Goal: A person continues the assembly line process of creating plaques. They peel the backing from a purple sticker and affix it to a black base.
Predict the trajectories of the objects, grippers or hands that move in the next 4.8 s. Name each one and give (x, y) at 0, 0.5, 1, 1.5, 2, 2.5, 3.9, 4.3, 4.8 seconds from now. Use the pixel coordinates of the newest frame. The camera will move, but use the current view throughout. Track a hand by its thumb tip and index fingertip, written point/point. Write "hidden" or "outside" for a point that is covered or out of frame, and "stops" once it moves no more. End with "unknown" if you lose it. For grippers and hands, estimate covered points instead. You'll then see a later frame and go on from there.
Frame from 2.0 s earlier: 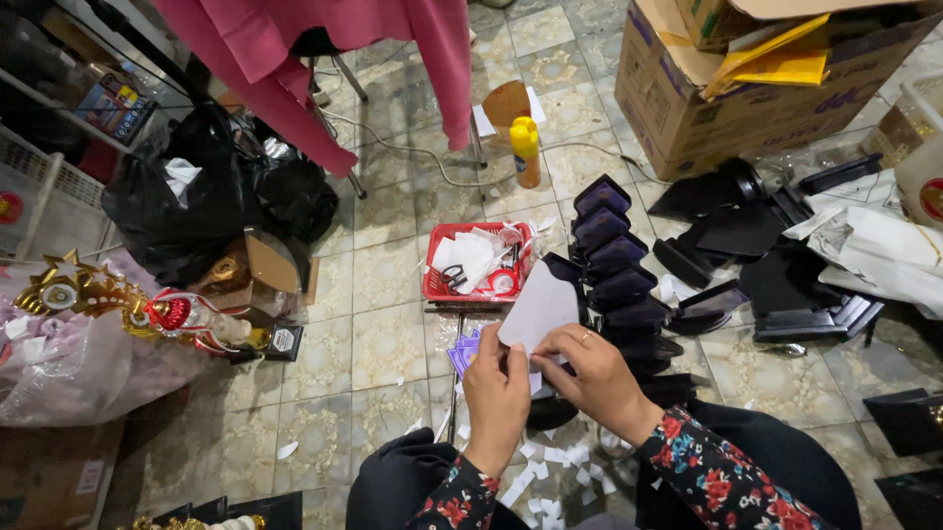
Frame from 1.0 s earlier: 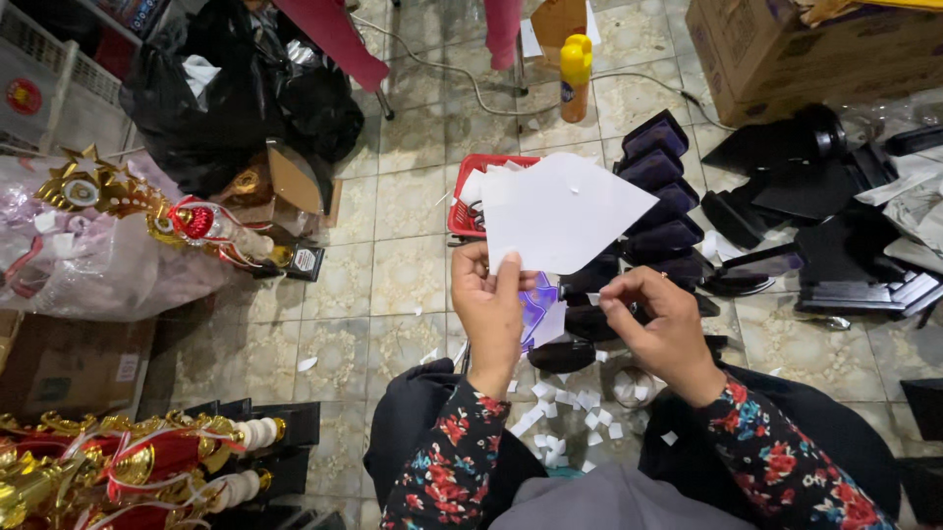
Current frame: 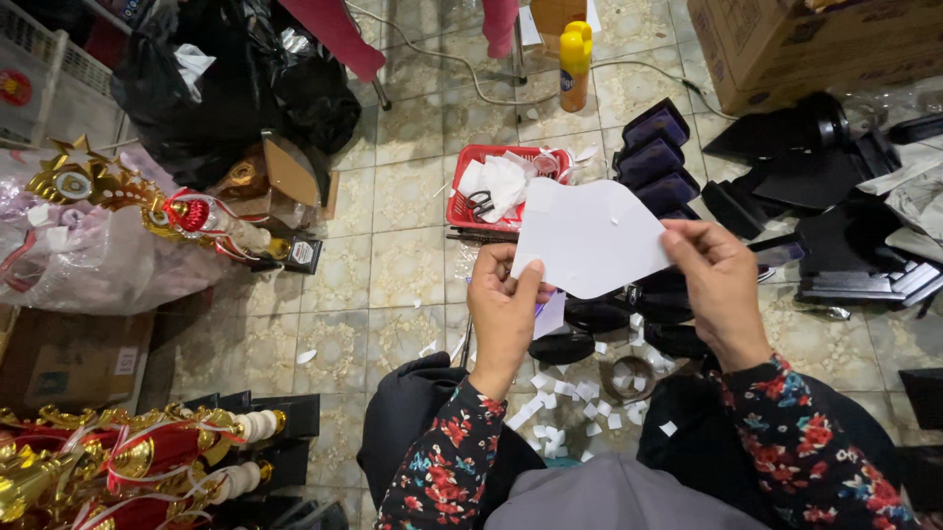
purple sticker with white back: (586, 236) (620, 239) (616, 229) (626, 231) (600, 224) (618, 218) (613, 220) (617, 224) (615, 228)
left hand: (538, 273)/(527, 262) (572, 288)/(577, 284) (576, 287)/(584, 283) (578, 290)/(586, 287) (575, 288)/(582, 284) (568, 284)/(575, 279) (588, 291)/(590, 280) (598, 295)/(600, 286) (593, 301)/(596, 292)
right hand: (666, 242)/(675, 227) (589, 290)/(604, 272) (588, 292)/(602, 277) (592, 294)/(606, 279) (586, 288)/(601, 275) (591, 276)/(597, 275) (597, 288)/(621, 263) (611, 285)/(631, 258) (598, 293)/(619, 254)

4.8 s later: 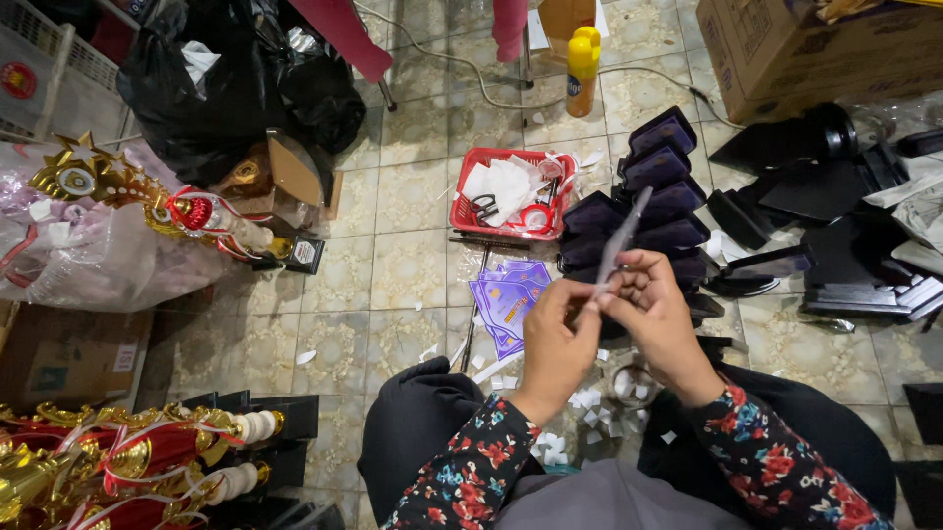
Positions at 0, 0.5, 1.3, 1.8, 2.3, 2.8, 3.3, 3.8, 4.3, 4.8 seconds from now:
purple sticker with white back: (622, 238) (606, 238) (632, 290) (631, 296) (636, 270) (617, 295) (614, 245) (549, 226) (622, 258) (622, 266)
left hand: (598, 311)/(601, 302) (549, 283)/(555, 286) (593, 310)/(589, 309) (594, 313)/(601, 303) (594, 305)/(596, 295) (590, 319)/(605, 297) (587, 310)/(601, 274) (529, 270)/(518, 245) (595, 322)/(589, 290) (588, 306)/(594, 303)
right hand: (603, 303)/(625, 264) (593, 318)/(593, 287) (604, 297)/(618, 281) (600, 299)/(607, 279) (600, 289)/(608, 285) (600, 292)/(608, 297) (601, 298)/(613, 282) (574, 350)/(581, 351) (604, 295)/(626, 283) (606, 298)/(620, 285)

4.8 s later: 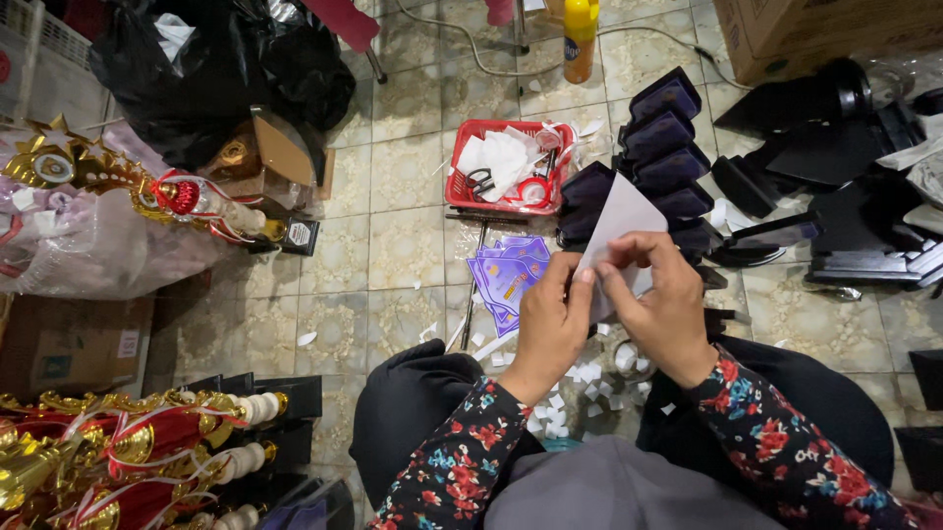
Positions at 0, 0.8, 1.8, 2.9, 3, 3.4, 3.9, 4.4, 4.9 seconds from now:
purple sticker with white back: (620, 238) (599, 257) (602, 232) (645, 203) (617, 204) (623, 209) (616, 196) (630, 220) (618, 209)
left hand: (585, 281)/(591, 277) (578, 275)/(589, 275) (555, 266)/(544, 258) (562, 275)/(582, 264) (565, 277)/(585, 267) (578, 284)/(595, 276) (567, 281)/(586, 269) (562, 275)/(583, 265) (574, 281)/(590, 271)
right hand: (604, 272)/(619, 258) (601, 271)/(605, 244) (580, 310)/(593, 295) (588, 273)/(601, 262) (592, 270)/(601, 267) (600, 268)/(609, 276) (594, 270)/(601, 273) (595, 282)/(606, 284) (590, 276)/(598, 274)

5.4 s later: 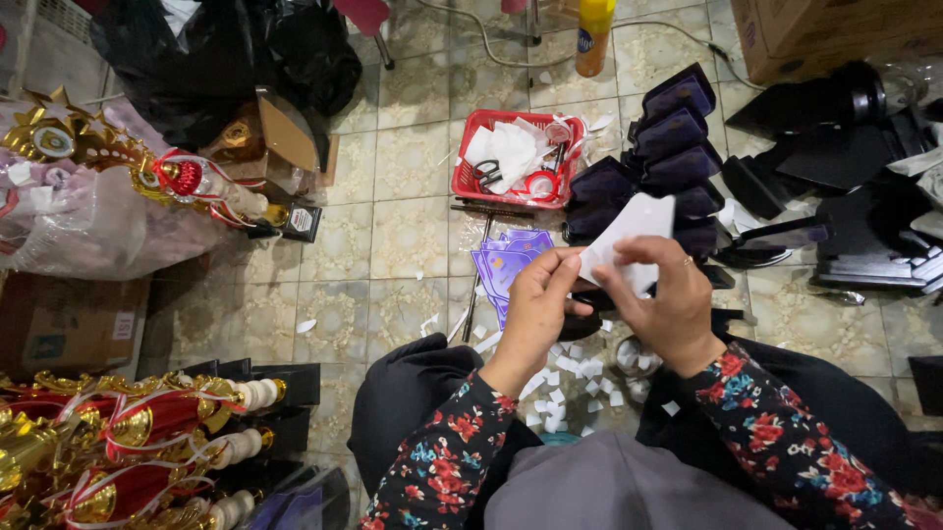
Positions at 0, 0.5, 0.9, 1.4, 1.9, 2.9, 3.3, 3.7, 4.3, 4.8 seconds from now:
purple sticker with white back: (631, 240) (607, 274) (612, 301) (587, 261) (592, 230) (781, 142) (676, 208) (650, 231) (645, 188) (801, 122)
black plaque base: (581, 322) (581, 322) (581, 322) (581, 322) (581, 322) (578, 336) (666, 396) (635, 340) (647, 274) (670, 216)
left hand: (574, 266)/(595, 258) (571, 277)/(593, 264) (595, 294)/(583, 259) (543, 258)/(544, 251) (530, 243)/(506, 208) (567, 335)/(569, 321) (601, 288)/(563, 306) (582, 193)/(579, 224) (570, 225)/(584, 217) (592, 247)/(593, 249)
right hand: (600, 275)/(620, 257) (592, 273)/(602, 262) (648, 262)/(642, 261) (692, 237)/(696, 224) (649, 255)/(656, 253) (816, 205)/(831, 211) (737, 227)/(799, 186) (676, 279)/(664, 263) (661, 272)/(684, 254) (810, 199)/(807, 181)

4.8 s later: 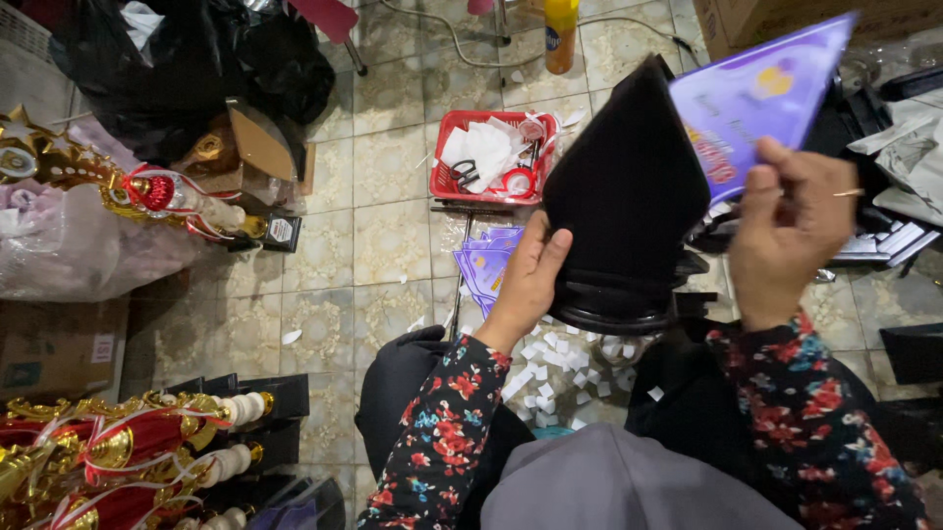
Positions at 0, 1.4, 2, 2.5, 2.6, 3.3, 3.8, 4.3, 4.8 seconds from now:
purple sticker with white back: (754, 106) (754, 133) (733, 142) (727, 142) (708, 154) (704, 159) (707, 173) (662, 178) (602, 205)
black plaque base: (625, 199) (607, 216) (610, 218) (611, 219) (610, 219) (610, 224) (611, 217) (582, 222) (582, 222)
left hand: (566, 240)/(568, 242) (548, 233)/(563, 224) (555, 235)/(571, 231) (558, 235)/(575, 240) (558, 235)/(574, 244) (558, 237)/(575, 246) (555, 237)/(571, 237) (533, 240)/(554, 242) (533, 248)/(553, 249)
right hand: (768, 179)/(765, 163) (807, 174)/(807, 188) (787, 179)/(797, 183) (783, 181)/(791, 176) (780, 184)/(789, 166) (769, 190)/(769, 194) (774, 187)/(777, 186) (729, 199)/(737, 198) (663, 212)/(666, 222)

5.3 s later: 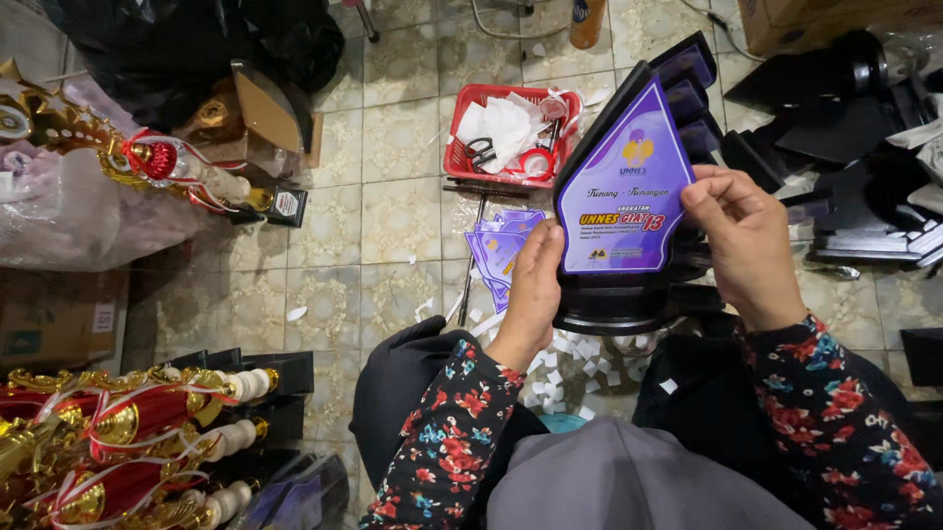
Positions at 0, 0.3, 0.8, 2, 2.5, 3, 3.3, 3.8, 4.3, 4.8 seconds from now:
purple sticker with white back: (625, 188) (623, 189) (630, 187) (621, 192) (620, 191) (619, 193) (619, 194) (621, 200) (665, 258) (633, 212)
black plaque base: (617, 206) (616, 207) (615, 207) (614, 208) (616, 207) (615, 209) (615, 210) (613, 217) (650, 273) (625, 229)
left hand: (559, 237)/(579, 238) (559, 236)/(579, 237) (557, 235)/(578, 238) (553, 240)/(570, 247) (550, 239)/(572, 234) (580, 244)/(578, 229) (577, 242)/(579, 229) (577, 247)/(579, 234) (612, 286)/(608, 272) (576, 253)/(581, 241)
right hand: (689, 199)/(691, 208) (689, 197)/(691, 203) (692, 196)/(691, 203) (686, 196)/(687, 206) (681, 194)/(686, 204) (677, 196)/(685, 207) (673, 197)/(693, 210) (674, 210)/(709, 183) (735, 190)/(724, 236) (645, 258)/(644, 229)

